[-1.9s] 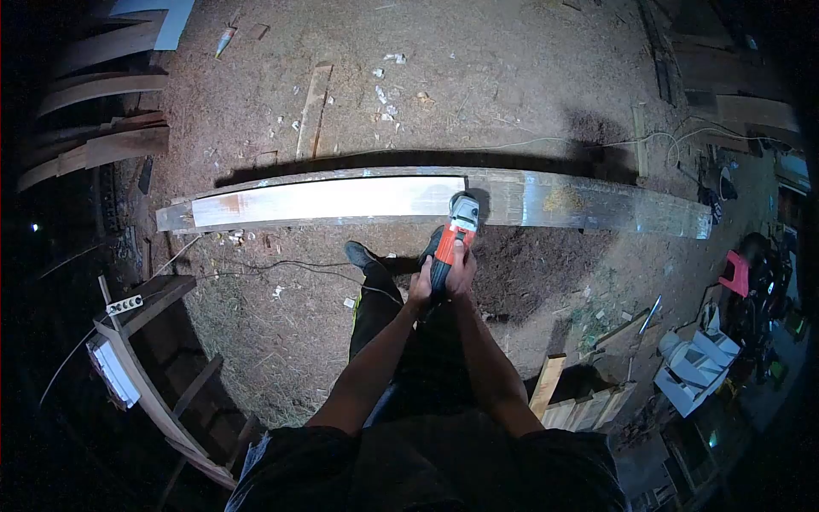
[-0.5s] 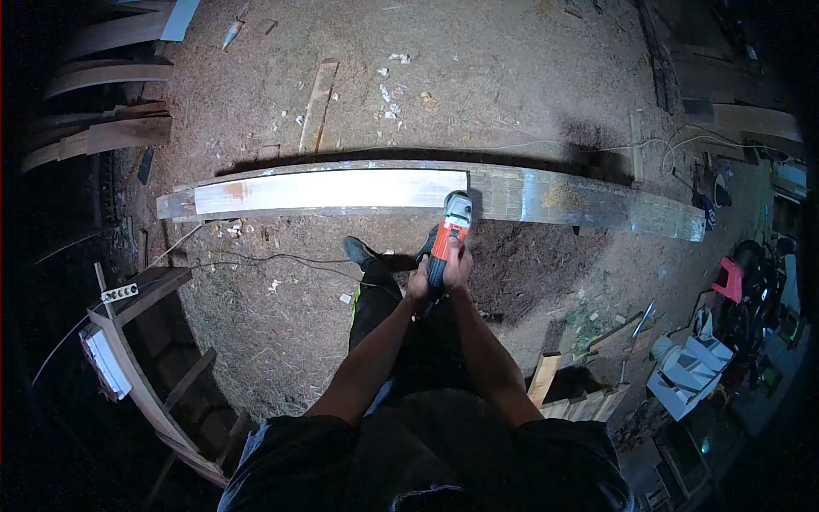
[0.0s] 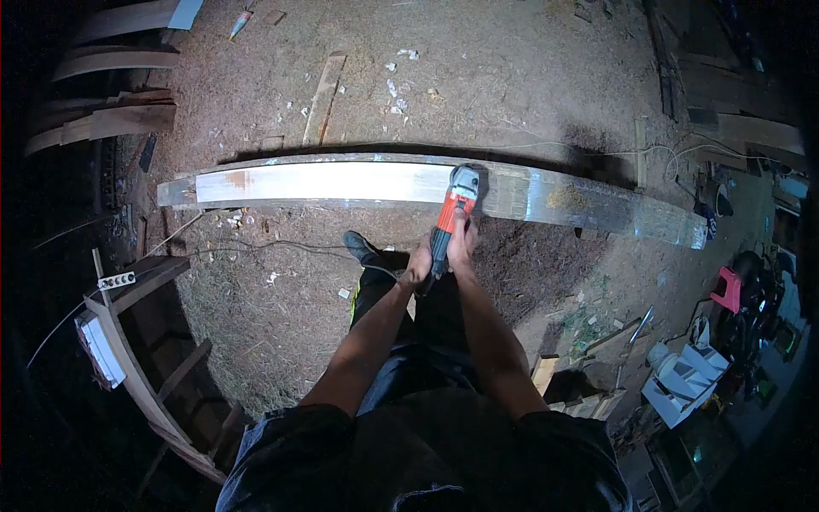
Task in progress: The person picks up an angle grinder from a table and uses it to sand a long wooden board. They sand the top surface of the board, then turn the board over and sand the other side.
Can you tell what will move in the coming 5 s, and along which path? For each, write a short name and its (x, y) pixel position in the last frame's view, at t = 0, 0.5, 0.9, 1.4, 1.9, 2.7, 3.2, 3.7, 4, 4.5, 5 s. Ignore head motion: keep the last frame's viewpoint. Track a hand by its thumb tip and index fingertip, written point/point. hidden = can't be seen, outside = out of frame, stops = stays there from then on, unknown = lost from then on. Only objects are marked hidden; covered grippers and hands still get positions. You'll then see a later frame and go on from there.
orange and black angle grinder: (453, 211) (445, 220) (441, 236) (439, 209) (465, 212) (459, 207) (414, 203) (459, 213) (409, 212) (426, 220) (425, 227)
left hand: (424, 229)/(444, 244) (422, 240)/(439, 250) (416, 253)/(434, 268) (417, 232)/(434, 243) (435, 228)/(440, 241) (427, 226)/(440, 236) (388, 225)/(413, 232) (429, 234)/(439, 245) (390, 234)/(405, 239) (399, 239)/(402, 245) (394, 237)/(401, 249)
right hand: (461, 209)/(454, 212) (453, 216)/(450, 217) (446, 236)/(440, 237) (444, 207)/(442, 211) (470, 211)/(464, 215) (466, 202)/(459, 206) (417, 199)/(417, 207) (465, 213)/(459, 218) (410, 210)/(410, 216) (429, 222)/(426, 225) (431, 229)/(426, 228)

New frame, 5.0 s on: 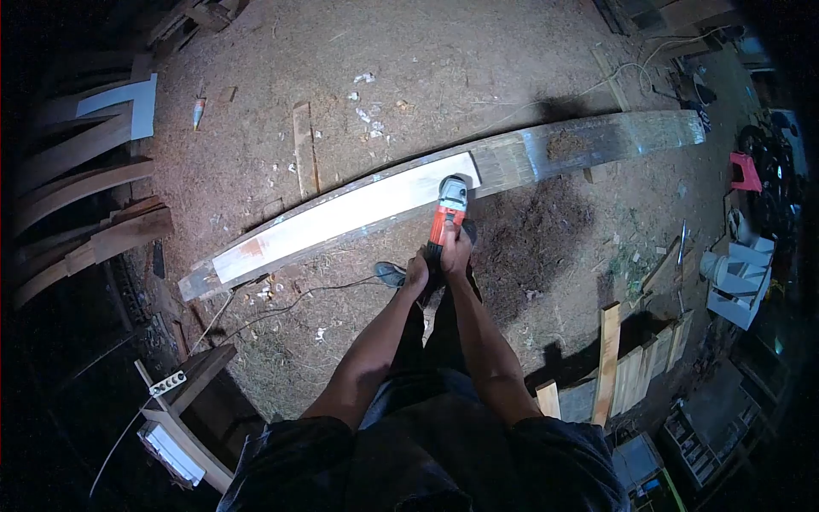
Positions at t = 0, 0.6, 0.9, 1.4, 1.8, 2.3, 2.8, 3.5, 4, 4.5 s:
orange and black angle grinder: (445, 224) (381, 248) (387, 251) (429, 236) (380, 246) (377, 246) (425, 220) (359, 244) (406, 222) (440, 209)
left hand: (421, 246)/(432, 255) (374, 272)/(391, 263) (390, 263)/(409, 257) (411, 263)/(419, 265) (365, 275)/(388, 265) (373, 274)/(392, 264) (411, 251)/(423, 252) (360, 274)/(380, 269) (395, 252)/(415, 251) (421, 244)/(434, 250)
right hand: (451, 222)/(447, 224) (375, 251)/(382, 252) (381, 254)/(386, 255) (427, 237)/(426, 237) (375, 248)/(383, 251) (373, 247)/(382, 250) (424, 214)/(427, 218) (349, 242)/(360, 238) (402, 215)/(409, 219) (439, 204)/(442, 209)

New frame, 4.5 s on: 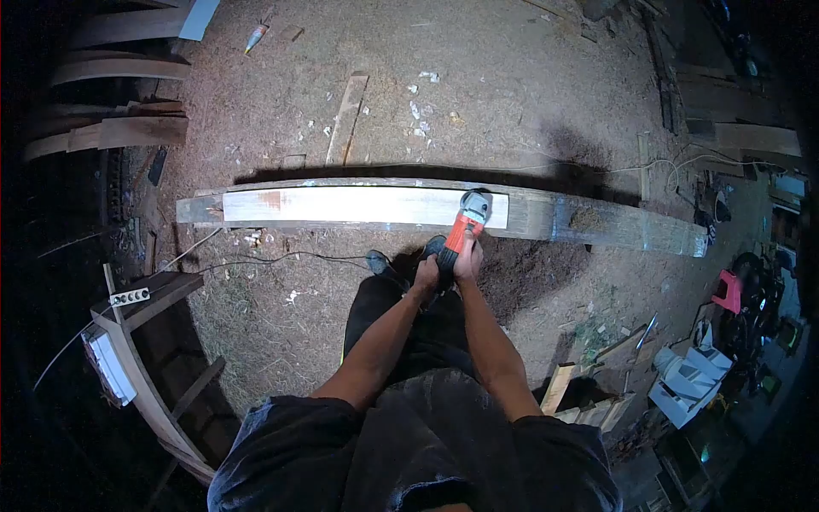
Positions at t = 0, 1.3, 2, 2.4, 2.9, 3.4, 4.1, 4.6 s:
orange and black angle grinder: (462, 233) (366, 238) (407, 245) (456, 248) (429, 248) (379, 250) (409, 249) (399, 241)
left hand: (430, 255)/(438, 264) (350, 259)/(368, 267) (377, 263)/(387, 277) (417, 262)/(422, 276) (403, 270)/(420, 285) (363, 279)/(378, 281) (379, 269)/(393, 280) (376, 265)/(387, 270)
right hand: (469, 232)/(465, 235) (365, 227)/(368, 231) (390, 250)/(398, 247) (437, 250)/(444, 247) (413, 256)/(425, 249) (362, 263)/(373, 256) (397, 254)/(405, 250) (381, 250)/(394, 243)

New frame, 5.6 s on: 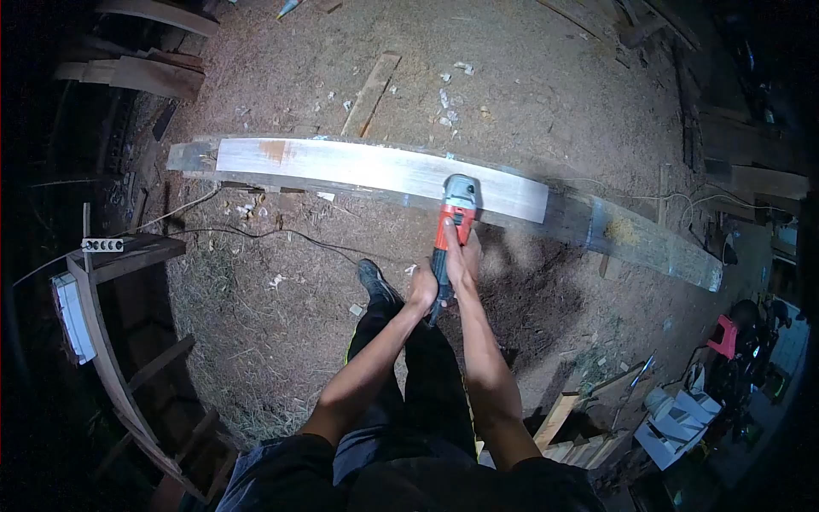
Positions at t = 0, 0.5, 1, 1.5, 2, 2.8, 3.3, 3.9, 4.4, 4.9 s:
orange and black angle grinder: (452, 230) (506, 239) (522, 245) (469, 237) (392, 223) (337, 212) (305, 208) (315, 202) (366, 204) (403, 211)
left hand: (424, 257)/(442, 269) (473, 260)/(477, 273) (486, 263)/(488, 269) (433, 257)/(435, 269) (361, 247)/(378, 265) (313, 242)/(332, 253) (293, 240)/(315, 250) (301, 233)/(321, 244) (340, 236)/(361, 250) (373, 236)/(390, 255)
right hand: (447, 221)/(452, 227) (510, 231)/(505, 235) (530, 234)/(522, 239) (469, 225)/(471, 229) (386, 210)/(396, 214) (336, 203)/(334, 205) (300, 195)/(304, 202) (308, 191)/(313, 199) (365, 195)/(364, 198) (407, 202)/(400, 208)

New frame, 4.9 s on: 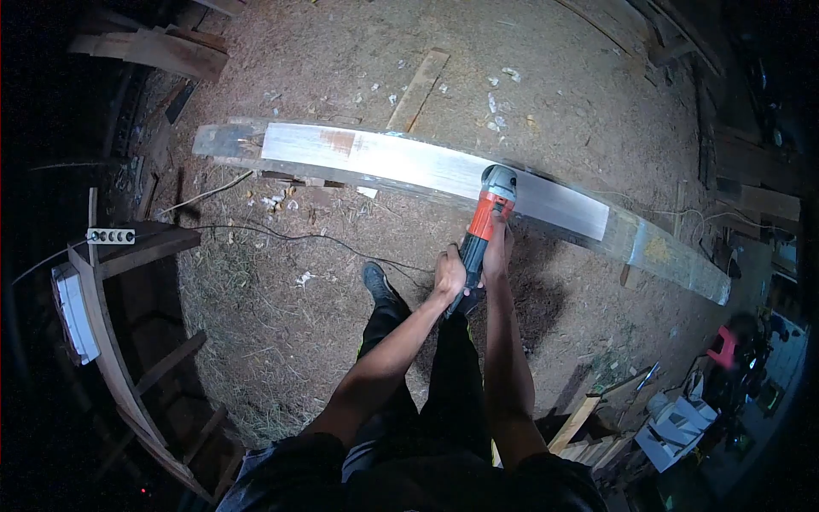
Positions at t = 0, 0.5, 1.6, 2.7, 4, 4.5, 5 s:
orange and black angle grinder: (485, 221) (531, 235) (537, 221) (360, 185) (486, 264) (404, 237) (373, 199)
left hand: (451, 245)/(464, 264) (500, 253)/(498, 263) (502, 237)/(508, 253) (347, 222)/(369, 225) (449, 306)/(478, 319) (375, 286)/(401, 297) (340, 229)/(361, 252)
right hand: (496, 215)/(483, 218) (547, 231)/(530, 231) (553, 213)/(539, 215) (355, 171)/(363, 177) (504, 267)/(483, 268) (415, 229)/(411, 228) (382, 200)/(377, 207)

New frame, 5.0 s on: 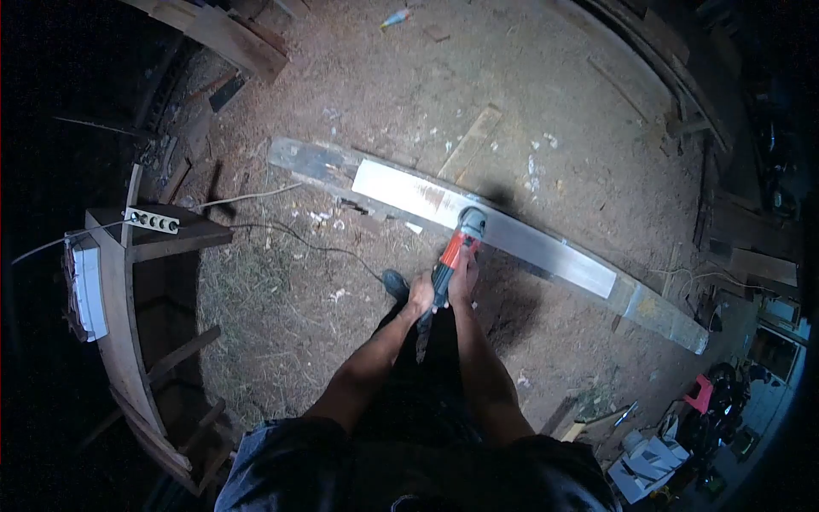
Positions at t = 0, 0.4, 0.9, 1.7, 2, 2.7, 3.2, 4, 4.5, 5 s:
right hand: (465, 253)/(453, 255) (457, 241)/(452, 244) (457, 238)/(452, 245) (470, 244)/(459, 247) (471, 244)/(460, 253) (456, 240)/(452, 246) (455, 241)/(449, 248) (458, 235)/(452, 245) (468, 246)/(456, 245) (463, 243)/(453, 249)

